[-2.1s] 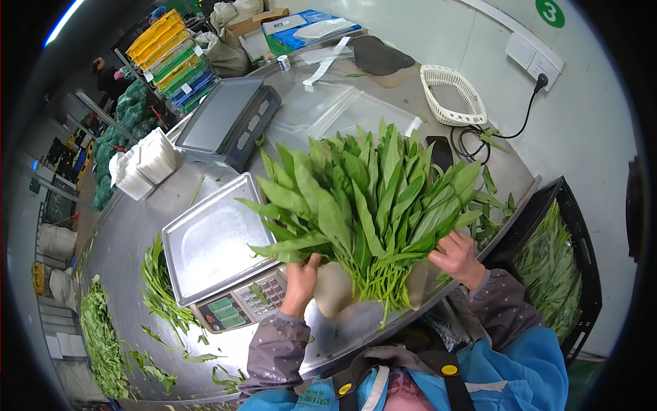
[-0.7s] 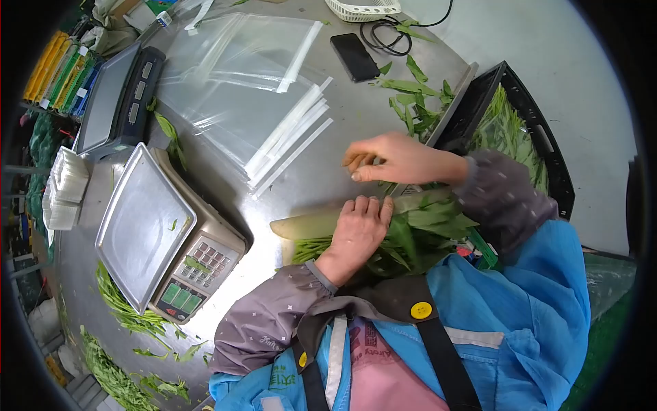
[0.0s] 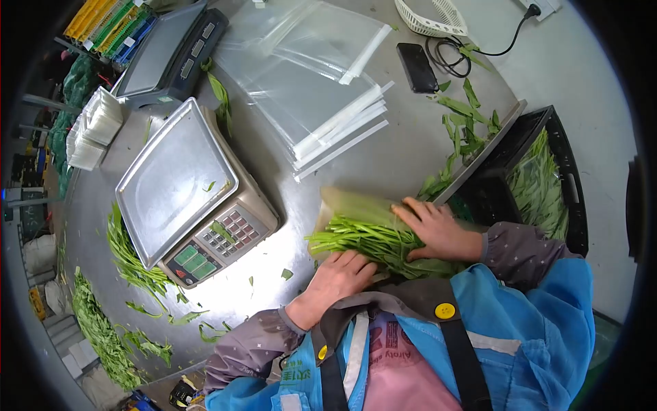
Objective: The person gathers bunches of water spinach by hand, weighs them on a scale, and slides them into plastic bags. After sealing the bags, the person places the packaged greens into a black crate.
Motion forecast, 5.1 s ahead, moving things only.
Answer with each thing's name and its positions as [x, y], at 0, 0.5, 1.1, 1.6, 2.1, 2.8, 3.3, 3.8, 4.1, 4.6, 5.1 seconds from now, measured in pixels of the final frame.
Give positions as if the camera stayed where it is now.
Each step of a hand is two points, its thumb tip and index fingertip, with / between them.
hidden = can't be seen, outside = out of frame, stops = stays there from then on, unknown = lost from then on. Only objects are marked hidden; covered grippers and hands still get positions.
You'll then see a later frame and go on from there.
bunch of water spinach: [395, 247] [408, 216] [431, 191] [436, 185] [416, 175] [400, 177] [369, 167] [345, 187] [334, 188] [296, 89] [317, 162]
translucent tan plastic sheet: [370, 209] [391, 217] [413, 206] [417, 198] [393, 180] [373, 177] [346, 163] [359, 157] [357, 169] [363, 150] [339, 197]
clear plastic bag: [320, 39] [320, 39] [326, 32] [330, 51] [337, 53] [314, 65] [297, 99] [304, 121] [324, 169] [307, 118] [291, 142]
left hand: [368, 277]/[372, 265] [385, 194]/[387, 186] [357, 52]/[351, 47] [338, 85]/[336, 83] [375, 96]/[372, 91] [321, 143]/[309, 120] [329, 191]/[332, 181] [308, 202]/[303, 201] [317, 262]/[316, 259] [186, 182]/[201, 174] [95, 203]/[96, 163]
right hand: [413, 258]/[398, 207] [419, 248]/[413, 190] [451, 235]/[456, 186] [459, 220]/[459, 172] [416, 189]/[418, 139] [398, 173]/[392, 142] [359, 178]/[377, 129] [397, 178]/[393, 160] [397, 239]/[396, 231] [491, 91]/[478, 105] outside/[496, 28]

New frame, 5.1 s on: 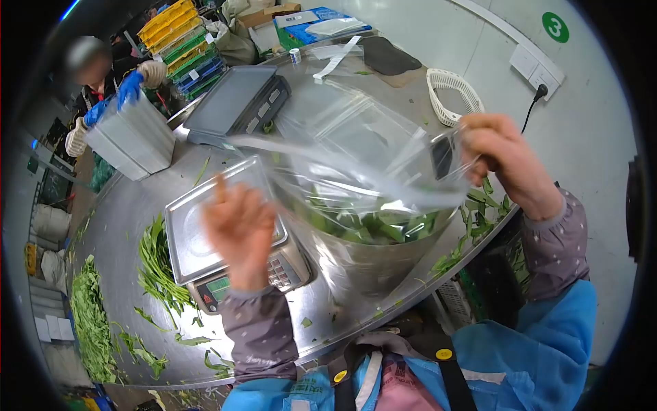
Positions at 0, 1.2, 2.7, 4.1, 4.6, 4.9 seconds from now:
bunch of water spinach: [370, 224] [370, 231] [380, 228] [359, 224] stops
translucent tan plastic sheet: [368, 259] [448, 71] [408, 105] stops
clear plastic bag: [364, 211] [370, 212] [396, 236] [374, 230] [370, 227] [368, 226]
left hand: [202, 209]/[218, 183] [336, 249]/[347, 253] [378, 226]/[372, 199] [456, 301]/[468, 283] [456, 301]/[469, 285] [455, 305]/[468, 289]
right hand: [467, 128]/[474, 149] [482, 127]/[482, 110] [473, 290]/[469, 288] [377, 209]/[377, 207] [369, 200]/[371, 207] [368, 201]/[367, 207]

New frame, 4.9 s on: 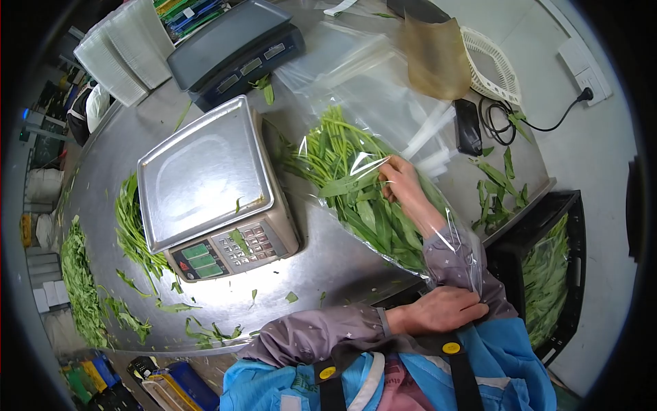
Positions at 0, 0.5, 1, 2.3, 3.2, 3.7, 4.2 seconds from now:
bunch of water spinach: [361, 187] [361, 188] [373, 197] [353, 199] [363, 213] [373, 219] [385, 219]
clear plastic bag: [378, 200] [377, 201] [388, 210] [376, 216] [386, 232] [390, 238] [405, 237]
left hand: [465, 318]/[484, 305] [463, 321]/[479, 308] [466, 319]/[480, 307] [486, 340]/[501, 332] [335, 196]/[334, 178] [334, 200]/[337, 180] [338, 203]/[341, 186]
right hand: [380, 166]/[378, 172] [388, 166]/[380, 168] [469, 291]/[465, 288] [319, 158]/[333, 151] [357, 209]/[356, 205] [372, 267]/[368, 262] [423, 245]/[422, 236]

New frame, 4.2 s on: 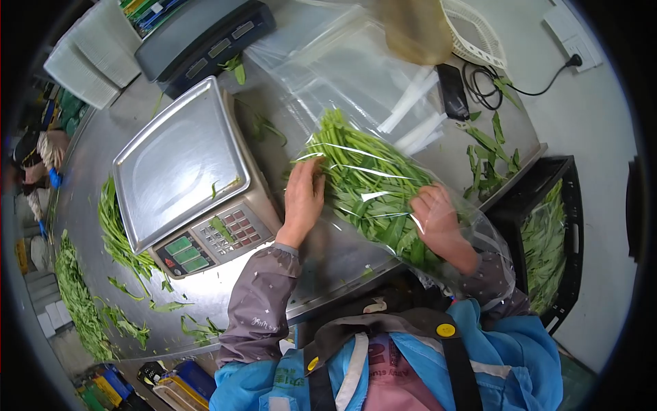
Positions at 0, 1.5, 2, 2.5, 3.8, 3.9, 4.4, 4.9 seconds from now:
bunch of water spinach: [372, 190] [343, 178] [342, 176] [347, 178] [385, 198] [386, 198] [427, 116] [354, 129]
clear plastic bag: [395, 208] [369, 193] [366, 189] [372, 195] [406, 214] [407, 214] [456, 146] [356, 157]
left hand: [320, 177]/[321, 159] [455, 260]/[468, 246] [434, 242]/[445, 230] [307, 164]/[306, 150] [380, 160]/[381, 146] [380, 161]/[377, 151] [288, 74]/[278, 63] [341, 261]/[341, 256]
right hand: [415, 215]/[413, 205] [338, 171]/[339, 161] [333, 173]/[333, 165] [342, 182]/[342, 176] [434, 326]/[444, 279] [436, 321]/[440, 292] [515, 285]/[524, 283] [421, 237]/[432, 205]

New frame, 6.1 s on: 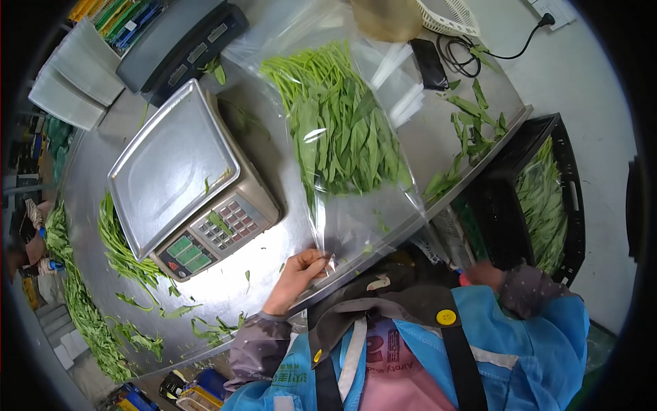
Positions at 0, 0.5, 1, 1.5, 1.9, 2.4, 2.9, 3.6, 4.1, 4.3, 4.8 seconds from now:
bunch of water spinach: [334, 123] [335, 119] [339, 151] [338, 155] [364, 188] [350, 175] [374, 147] [365, 153] [416, 145] [503, 144] [613, 228]
clear plastic bag: [341, 149] [342, 140] [341, 156] [338, 158] [364, 188] [350, 175] [374, 147] [365, 153] [416, 145] [503, 144] [613, 228]
left hand: [323, 260]/[329, 258] [321, 220]/[338, 199] [311, 223]/[327, 226] [309, 206]/[290, 198] [298, 184]/[308, 180] [324, 214]/[307, 203] [361, 217]/[354, 193] [345, 203]/[339, 177] [388, 162]/[416, 155] [471, 165]/[483, 158] [460, 184]/[461, 178]
right hand: [470, 280]/[472, 278] [406, 183]/[399, 177] [412, 185]/[412, 181] [400, 143]/[400, 147] [424, 136]/[415, 143] [389, 187]/[389, 176] [417, 196]/[417, 168] [423, 253]/[423, 239] [457, 215]/[488, 182] [516, 210]/[528, 192] [604, 265]/[609, 257]

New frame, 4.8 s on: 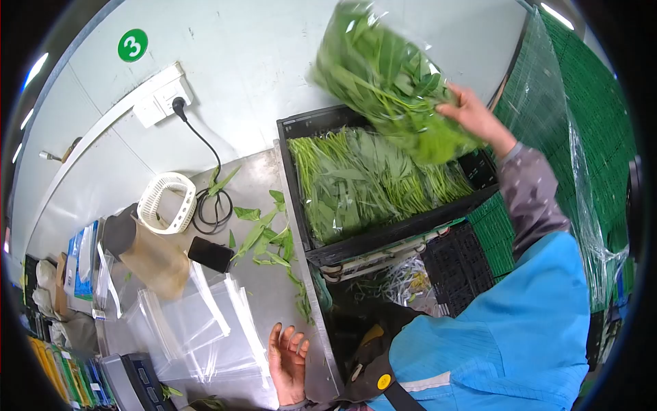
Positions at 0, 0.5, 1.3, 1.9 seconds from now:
bunch of water spinach: [390, 87] [360, 184] hidden hidden
translucent tan plastic sheet: [154, 259] [154, 259] [154, 260] [205, 308]
clear plastic bag: [390, 87] [360, 184] hidden hidden
left hand: [271, 346]/[277, 327] [266, 353]/[271, 338] [272, 392]/[273, 383] outside
right hand: [435, 110]/[427, 94] [356, 149]/[350, 149] [175, 247]/[175, 242] [205, 249]/[197, 244]

